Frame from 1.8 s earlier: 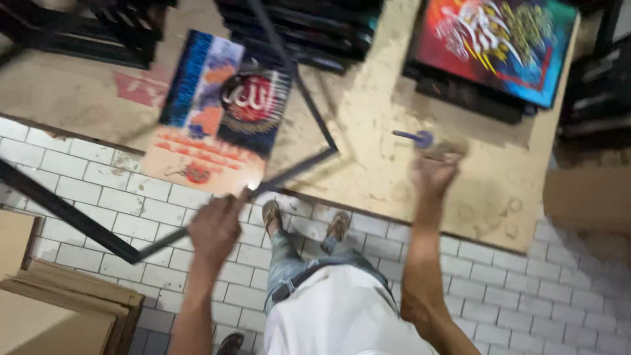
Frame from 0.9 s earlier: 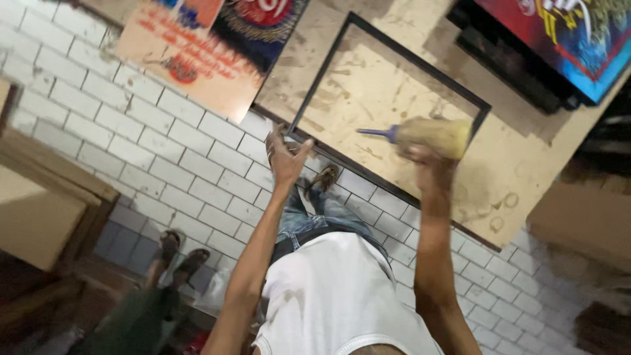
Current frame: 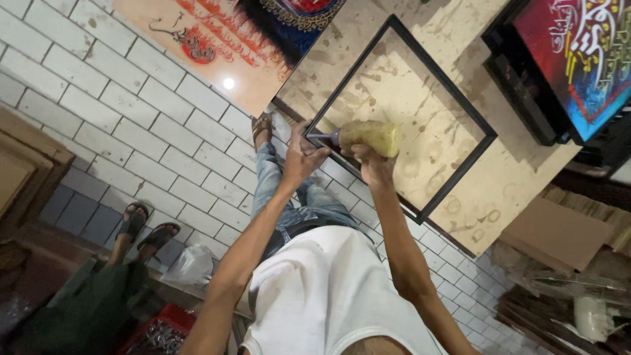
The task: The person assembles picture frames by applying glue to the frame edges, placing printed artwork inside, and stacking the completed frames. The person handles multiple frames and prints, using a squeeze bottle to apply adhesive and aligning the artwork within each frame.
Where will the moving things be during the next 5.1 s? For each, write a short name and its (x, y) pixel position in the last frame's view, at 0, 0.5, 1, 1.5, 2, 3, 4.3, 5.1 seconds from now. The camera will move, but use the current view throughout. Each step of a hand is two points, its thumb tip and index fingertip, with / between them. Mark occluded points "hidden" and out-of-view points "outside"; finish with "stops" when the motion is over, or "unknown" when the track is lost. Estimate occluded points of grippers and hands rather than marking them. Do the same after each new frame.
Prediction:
glue squeeze bottle with blue nozzle: (365, 138) (396, 106) (445, 43) (467, 106) (512, 139) (429, 184) (462, 177) outside
black picture frame: (400, 120) (398, 122) (402, 125) (402, 123) (395, 126) (400, 125) (402, 119) (413, 122)
left hand: (328, 151)/(310, 123) (326, 153)/(309, 128) (326, 154)/(310, 134) (323, 151)/(317, 141) (315, 146)/(311, 132) (319, 147)/(311, 137) (290, 137)/(289, 135) (289, 117)/(285, 79)
right hand: (360, 145)/(372, 127) (387, 109)/(400, 95) (431, 35)/(459, 19) (450, 98)/(480, 91) (498, 129)/(529, 124) (413, 193)/(426, 176) (473, 180)/(466, 174) outside

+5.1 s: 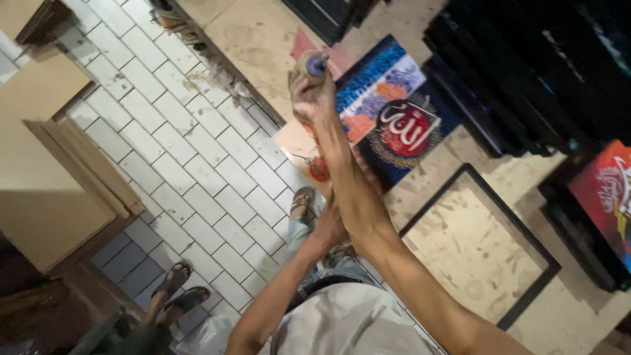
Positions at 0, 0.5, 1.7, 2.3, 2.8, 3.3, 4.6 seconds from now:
blue and orange calligraphy print: (367, 123) (367, 123) (363, 126) (362, 128) (352, 128) (355, 128) (387, 143)
left hand: (363, 225)/(366, 196) (354, 235)/(361, 207) (348, 241)/(352, 198) (320, 171)/(304, 154) (329, 151)/(296, 128) (329, 150)/(296, 128) (290, 197)/(288, 190)
right hand: (327, 44)/(288, 54) (358, 74)/(360, 72) (365, 49)/(399, 42) (367, 37)/(385, 34) (368, 30)/(382, 29) (366, 33)/(383, 30) (496, 58)/(515, 51)

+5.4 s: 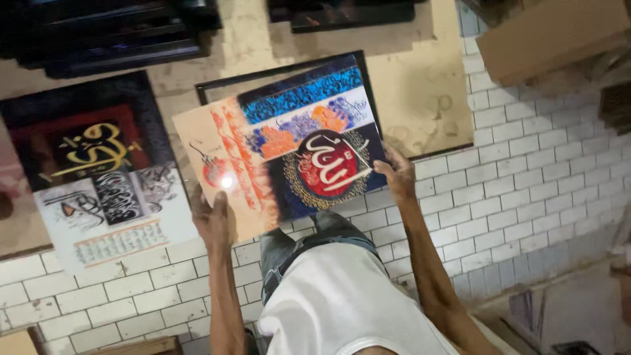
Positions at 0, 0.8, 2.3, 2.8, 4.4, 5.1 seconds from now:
black picture frame: (289, 128) (289, 128) (297, 124) (296, 130) outside outside
blue and orange calligraphy print: (281, 148) (291, 130) (297, 124) (296, 130) outside outside
left hand: (221, 196)/(204, 180) (236, 160)/(221, 146) (231, 190)/(211, 186) (244, 151)/(223, 144) (350, 31)/(344, 35) (357, 8)/(343, 7)
right hand: (375, 162)/(380, 142) (373, 148)/(382, 132) (395, 152)/(411, 150) (365, 137)/(385, 118) outside (458, 78)/(454, 72)

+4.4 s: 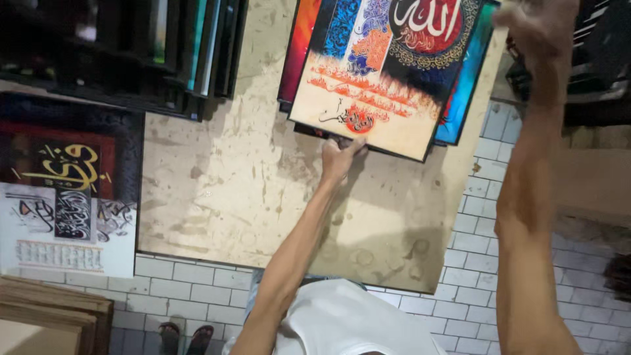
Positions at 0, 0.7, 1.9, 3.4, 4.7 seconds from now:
glue squeeze bottle with blue nozzle: outside outside outside (401, 265) (237, 222)
black picture frame: (388, 61) (386, 71) (353, 98) stops
blue and orange calligraphy print: (388, 61) (386, 75) (353, 98) stops
black picture frame: hidden hidden hidden outside (260, 202)
left hand: (364, 137)/(359, 136) (376, 125)/(365, 115) (52, 260)/(56, 255) (34, 269)/(32, 255) (217, 251)/(196, 234)
right hand: (503, 12)/outside (450, 223)/(450, 214) outside/(1, 197) (426, 284)/(398, 244) (234, 239)/(236, 213)

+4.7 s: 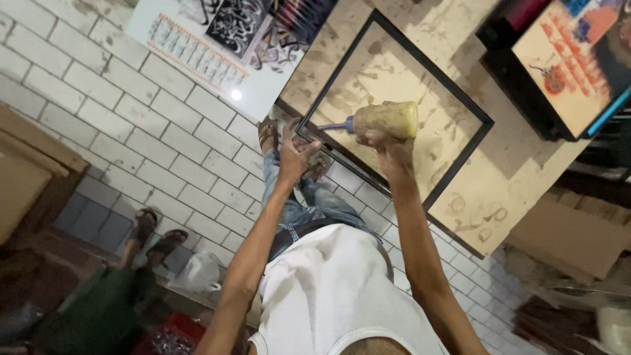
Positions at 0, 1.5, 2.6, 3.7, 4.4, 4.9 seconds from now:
glue squeeze bottle with blue nozzle: (383, 120) (428, 35) (503, 131) (430, 183) (407, 167) (462, 191)
left hand: (318, 146)/(300, 120) (318, 154)/(310, 141) (308, 143)/(304, 130) (315, 145)/(308, 132) (285, 124)/(313, 126) (302, 122)/(309, 119)
right hand: (373, 135)/(383, 112) (410, 32)/(434, 14) (485, 124)/(515, 113) (407, 190)/(422, 173) (396, 179)/(392, 169) (455, 193)/(458, 186)

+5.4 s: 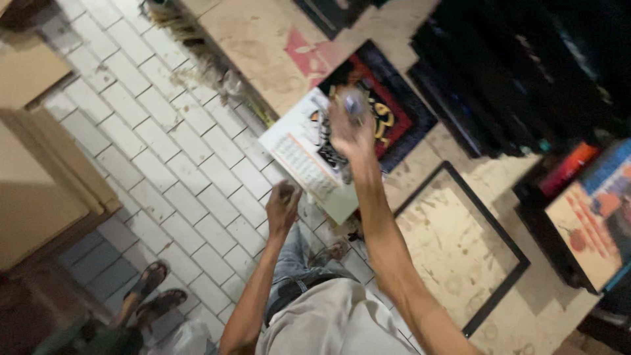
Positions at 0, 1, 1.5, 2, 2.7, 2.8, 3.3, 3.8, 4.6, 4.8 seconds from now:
glue squeeze bottle with blue nozzle: (351, 105) (290, 57) stops
black, gold and white calligraphy print: (347, 133) (350, 134) (348, 133) (352, 132) (350, 134) (346, 138) (395, 156) (448, 209) (466, 230) (465, 227)
left hand: (299, 188)/(288, 179) (284, 176)/(262, 156) (285, 179)/(264, 159) (284, 178)/(262, 160) (273, 179)/(272, 177) (273, 180)/(271, 175) (338, 253)/(339, 239) (389, 300)/(414, 272) (404, 308)/(445, 285) (403, 307)/(436, 281)
right hand: (363, 90)/(349, 85) (360, 41)/(373, 38) (362, 46)/(378, 42) (370, 25)/(387, 24) (383, 24)/(386, 13) (373, 24)/(376, 15) (457, 31)/(461, 23) (484, 214)/(502, 209) (419, 302)/(433, 303) (419, 303)/(431, 309)

